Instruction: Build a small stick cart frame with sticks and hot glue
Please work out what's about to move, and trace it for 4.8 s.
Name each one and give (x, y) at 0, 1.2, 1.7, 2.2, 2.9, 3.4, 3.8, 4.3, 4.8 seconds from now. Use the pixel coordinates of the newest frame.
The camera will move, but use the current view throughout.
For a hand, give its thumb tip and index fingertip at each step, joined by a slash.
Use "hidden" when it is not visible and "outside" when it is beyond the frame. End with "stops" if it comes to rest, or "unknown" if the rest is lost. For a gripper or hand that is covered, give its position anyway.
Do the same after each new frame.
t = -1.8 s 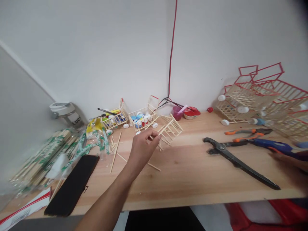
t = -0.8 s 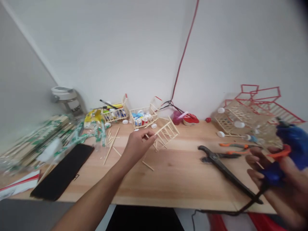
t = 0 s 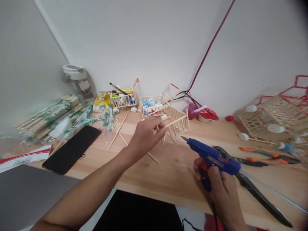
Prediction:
blue hot glue gun: (213, 160) (207, 157) (208, 157) (208, 157) (208, 157) (207, 157) (210, 158) (204, 161) (205, 160)
right hand: (209, 165)/(197, 169) (200, 162)/(196, 175) (201, 164)/(198, 179) (201, 163)/(197, 175) (202, 164)/(198, 177) (202, 163)/(199, 179) (203, 165)/(201, 182) (197, 169)/(198, 182) (196, 168)/(199, 182)

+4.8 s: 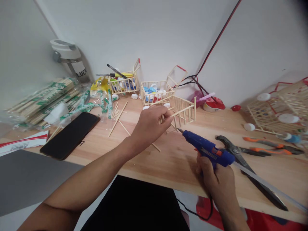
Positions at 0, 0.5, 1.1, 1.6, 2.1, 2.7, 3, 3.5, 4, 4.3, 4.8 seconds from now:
blue hot glue gun: (208, 149) (207, 149) (208, 149) (215, 150) (214, 139) (209, 138) stops
right hand: (199, 156)/(200, 170) (199, 156)/(200, 170) (200, 157)/(201, 171) (207, 156)/(202, 169) (204, 145)/(199, 161) (199, 144)/(196, 159) stops

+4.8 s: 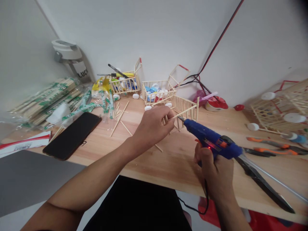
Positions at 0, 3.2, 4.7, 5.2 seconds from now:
blue hot glue gun: (212, 139) (217, 139) stops

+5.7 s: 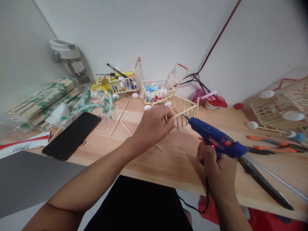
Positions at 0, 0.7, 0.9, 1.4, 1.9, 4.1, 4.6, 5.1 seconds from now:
unfinished wooden stick cart frame: (179, 111) (180, 111) (180, 111) (180, 111) (185, 110) (200, 112) (195, 107) (199, 114)
blue hot glue gun: (216, 138) (217, 138) (216, 138) (220, 138) (257, 137) outside stops
left hand: (171, 119)/(172, 123) (171, 120)/(172, 124) (171, 120)/(172, 124) (171, 120)/(172, 124) (172, 115)/(172, 119) (182, 122)/(182, 126) (184, 128)/(183, 135) (189, 140)/(183, 146)
right hand: (204, 145)/(201, 160) (205, 144)/(201, 159) (204, 144)/(201, 159) (209, 144)/(203, 158) (277, 144)/(230, 141) unknown

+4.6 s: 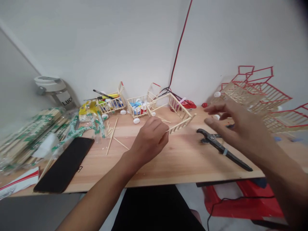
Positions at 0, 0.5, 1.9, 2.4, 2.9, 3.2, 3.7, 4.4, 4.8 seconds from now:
unfinished wooden stick cart frame: (170, 114) (175, 118) (181, 115) (183, 116) (179, 112) (179, 111) (180, 110) (170, 109) (171, 110)
blue hot glue gun: (249, 136) (249, 136) (249, 136) (249, 136) (244, 136) (240, 133) (277, 124) (201, 128) (198, 131)
left hand: (167, 130)/(168, 136) (174, 139)/(171, 145) (168, 127)/(166, 125) (172, 131)/(169, 134) (166, 128)/(166, 131) (166, 128)/(166, 131) (166, 127)/(166, 129) (160, 123)/(159, 126) (160, 124)/(161, 125)
right hand: (204, 120)/(204, 112) (191, 111)/(202, 120) (200, 108)/(198, 113) (198, 111)/(193, 110) (248, 132)/(249, 131) (238, 136)/(243, 135) (259, 129)/(258, 133) (198, 132)/(192, 140) (196, 135)/(193, 146)

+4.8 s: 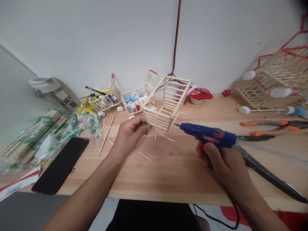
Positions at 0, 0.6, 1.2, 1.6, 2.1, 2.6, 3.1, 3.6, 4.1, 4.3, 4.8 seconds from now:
unfinished wooden stick cart frame: (167, 107) (168, 108) (168, 107) (168, 107) (169, 107) (168, 107) (167, 107) (168, 107) (167, 107) (168, 107) (173, 111)
right hand: (204, 142)/(200, 153) (203, 141)/(200, 155) (202, 142)/(202, 158) (202, 143)/(205, 161) (202, 142)/(206, 162) (202, 143)/(206, 161) (200, 147)/(205, 164) (200, 146)/(205, 163) (201, 146)/(206, 162) (201, 146)/(205, 162) (207, 144)/(201, 154)

